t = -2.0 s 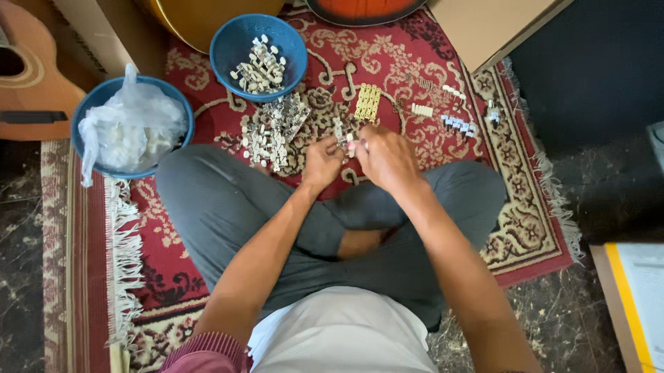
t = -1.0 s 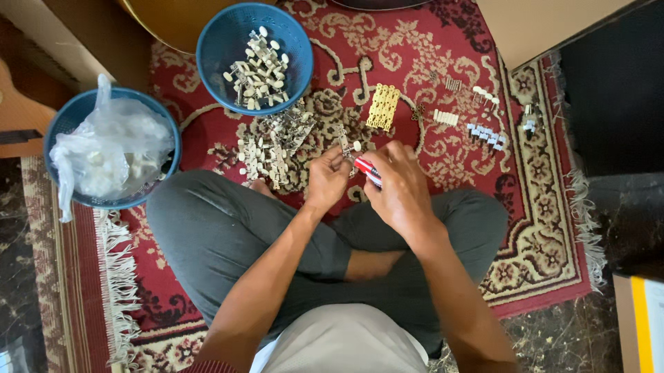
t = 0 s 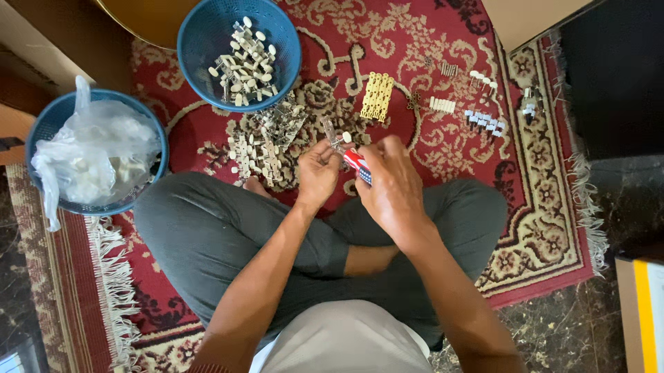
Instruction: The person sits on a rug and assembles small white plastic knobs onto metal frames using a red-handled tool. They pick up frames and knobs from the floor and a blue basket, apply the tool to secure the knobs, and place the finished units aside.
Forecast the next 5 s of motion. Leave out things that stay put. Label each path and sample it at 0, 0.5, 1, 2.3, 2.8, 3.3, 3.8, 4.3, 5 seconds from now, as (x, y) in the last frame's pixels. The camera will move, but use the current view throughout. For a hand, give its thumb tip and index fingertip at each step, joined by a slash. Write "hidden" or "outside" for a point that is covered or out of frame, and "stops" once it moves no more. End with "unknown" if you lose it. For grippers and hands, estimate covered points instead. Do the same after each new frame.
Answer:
red-handled screwdriver with stars-and-stripes grip: (357, 164) (357, 161) (348, 155) (364, 166) (364, 174) (364, 181) stops
metal guitar tuner frame with white knobs: (332, 137) (334, 137) (335, 136) (330, 136) (347, 147) (347, 150) (363, 149) (366, 149) (355, 144)
tuning peg with white knob: (345, 138) (346, 137) (348, 135) (340, 133) (358, 144) (356, 148) (372, 152) (376, 152) (366, 144)
left hand: (340, 155)/(346, 134) (335, 151)/(342, 143) (332, 145)/(338, 136) (326, 145)/(335, 145) (351, 149)/(360, 150) (343, 155)/(350, 156) (359, 155)/(371, 156) (361, 155)/(371, 154) (348, 153)/(360, 152)
right hand: (358, 173)/(360, 156) (367, 173)/(359, 157) (361, 169)/(353, 161) (363, 163)/(363, 157) (362, 147)/(353, 149) (390, 130)/(388, 124) (468, 67)/(468, 62) (458, 83)/(460, 68) (379, 147)/(377, 138)

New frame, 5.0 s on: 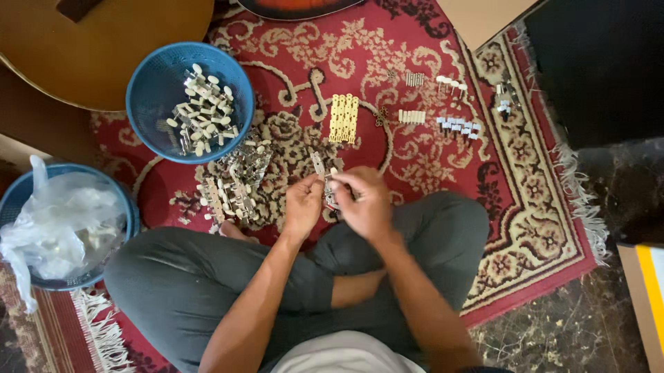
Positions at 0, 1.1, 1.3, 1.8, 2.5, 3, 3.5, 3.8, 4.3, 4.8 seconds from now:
tuning peg with white knob: (333, 172) (327, 171) (321, 172) (323, 170) (330, 169) (332, 178) (336, 184) (356, 173) (395, 152) (472, 94)
left hand: (317, 185)/(329, 181) (314, 180)/(320, 189) (311, 180)/(321, 185) (313, 178)/(323, 182) (316, 181)/(325, 176) (317, 182)/(326, 182) (328, 199)/(337, 189) (326, 198)/(336, 191) (320, 194)/(326, 185) (326, 189)/(330, 181)
right hand: (340, 182)/(335, 174) (323, 188)/(325, 184) (347, 162)/(343, 162) (388, 88)/(390, 89) (385, 88)/(391, 87) (333, 190)/(326, 177) (334, 192)/(329, 178) (335, 196)/(330, 191) (398, 158)/(389, 154) (471, 95)/(471, 88)

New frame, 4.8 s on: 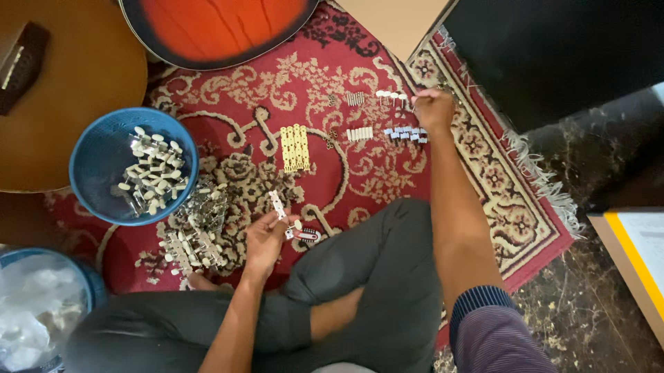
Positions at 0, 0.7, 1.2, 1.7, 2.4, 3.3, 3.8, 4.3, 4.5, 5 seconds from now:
red-handled screwdriver with stars-and-stripes grip: (306, 235) (306, 235) (306, 235) (306, 235) (306, 235) (287, 242) (285, 236) (284, 241) (288, 235) (282, 237)
metal guitar tuner frame with white knobs: (280, 210) (279, 207) (268, 207) (275, 207) (260, 206) (246, 197) (246, 198) (255, 204) (262, 205) (267, 198)
tuning peg with white knob: (414, 100) (401, 90) (404, 102) stops
left hand: (285, 220)/(289, 211) (283, 216)/(285, 204) (272, 219)/(275, 206) (285, 232)/(284, 210) (277, 228)/(280, 220) (263, 219)/(265, 206) (263, 224)/(265, 208) (260, 226)/(260, 211) (263, 226)/(263, 211) (271, 224)/(272, 210)
right hand: (412, 102)/(410, 96) (401, 92)/(397, 88) (283, 225)/(279, 208) (289, 222)/(284, 214) (305, 223)/(297, 215) (281, 254)/(282, 250) (274, 249)/(282, 238) (276, 245)/(274, 243) (282, 253)/(280, 234) (282, 255)/(276, 235)

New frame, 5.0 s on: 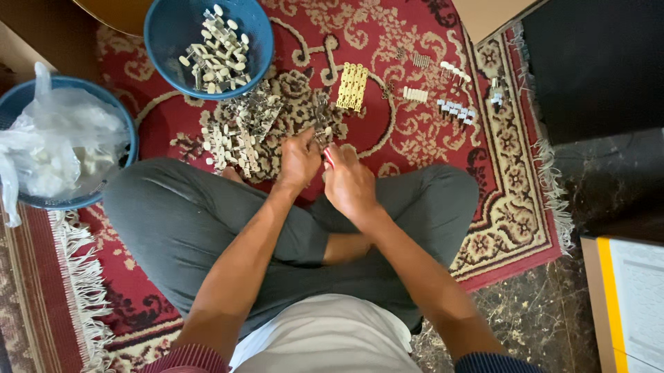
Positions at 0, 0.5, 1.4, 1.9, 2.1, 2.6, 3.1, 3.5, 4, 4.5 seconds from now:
red-handled screwdriver with stars-and-stripes grip: (329, 156) (337, 159) (323, 148) (325, 137) (331, 139) (331, 135) (326, 135) (330, 134) (324, 133) (324, 133)
metal guitar tuner frame with white knobs: (322, 118) (311, 114) (302, 109) (309, 110) (313, 113) (309, 112) stops
right hand: (331, 167)/(330, 148) (339, 142)/(327, 142) (322, 154)/(328, 137) (319, 137)/(336, 130) (328, 142)/(335, 126) (337, 146)/(334, 120) (330, 136)/(336, 128) (332, 135)/(337, 125) (328, 136)/(328, 127) (336, 142)/(331, 134)

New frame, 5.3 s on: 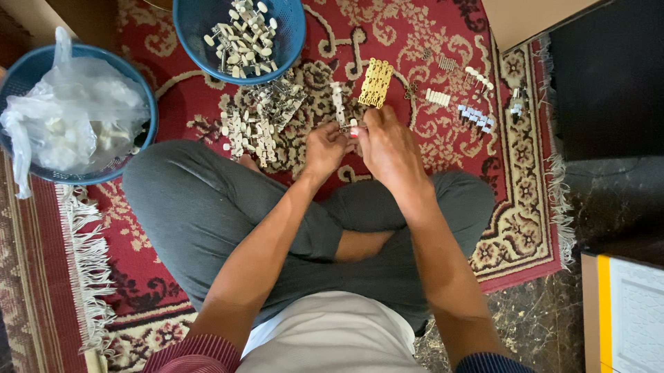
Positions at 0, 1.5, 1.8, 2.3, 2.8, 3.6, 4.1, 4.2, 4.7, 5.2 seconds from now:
left hand: (343, 136)/(346, 131) (348, 137)/(349, 128) (346, 138)/(349, 132) (345, 129)/(357, 126) (345, 127)/(355, 125) (344, 131)/(354, 139) (342, 134)/(348, 138) (341, 132)/(346, 136) (352, 131)/(356, 140) (342, 128)/(347, 134)
right hand: (365, 135)/(368, 128) (368, 133)/(368, 127) (361, 140)/(363, 127) (361, 128)/(370, 120) (371, 132)/(368, 126) (363, 140)/(361, 129) (357, 134)/(352, 136) (358, 139)/(349, 139) (367, 134)/(363, 123) (359, 140)/(348, 134)

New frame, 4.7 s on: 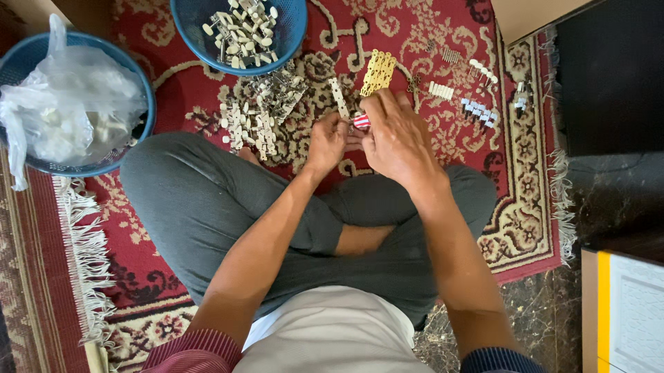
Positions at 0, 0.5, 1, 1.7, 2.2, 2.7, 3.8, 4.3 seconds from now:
red-handled screwdriver with stars-and-stripes grip: (362, 121) (361, 122) (360, 123) (367, 121) (381, 118) (375, 153) (373, 145) (373, 145)
metal guitar tuner frame with white knobs: (339, 100) (342, 100) (342, 102) (343, 101) (345, 100) (351, 101) (355, 106) (366, 107)
left hand: (353, 124)/(358, 133) (343, 121)/(349, 126) (342, 117)/(350, 125) (351, 117)/(358, 129) (350, 117)/(357, 127) (353, 117)/(360, 125) (353, 126)/(363, 128) (364, 125)/(372, 134)
right hand: (369, 127)/(365, 115) (360, 132)/(350, 126) (369, 127)/(361, 116) (371, 128)/(365, 113) (387, 126)/(382, 110) (377, 147)/(383, 135) (443, 98)/(441, 89) (464, 65)/(460, 63)

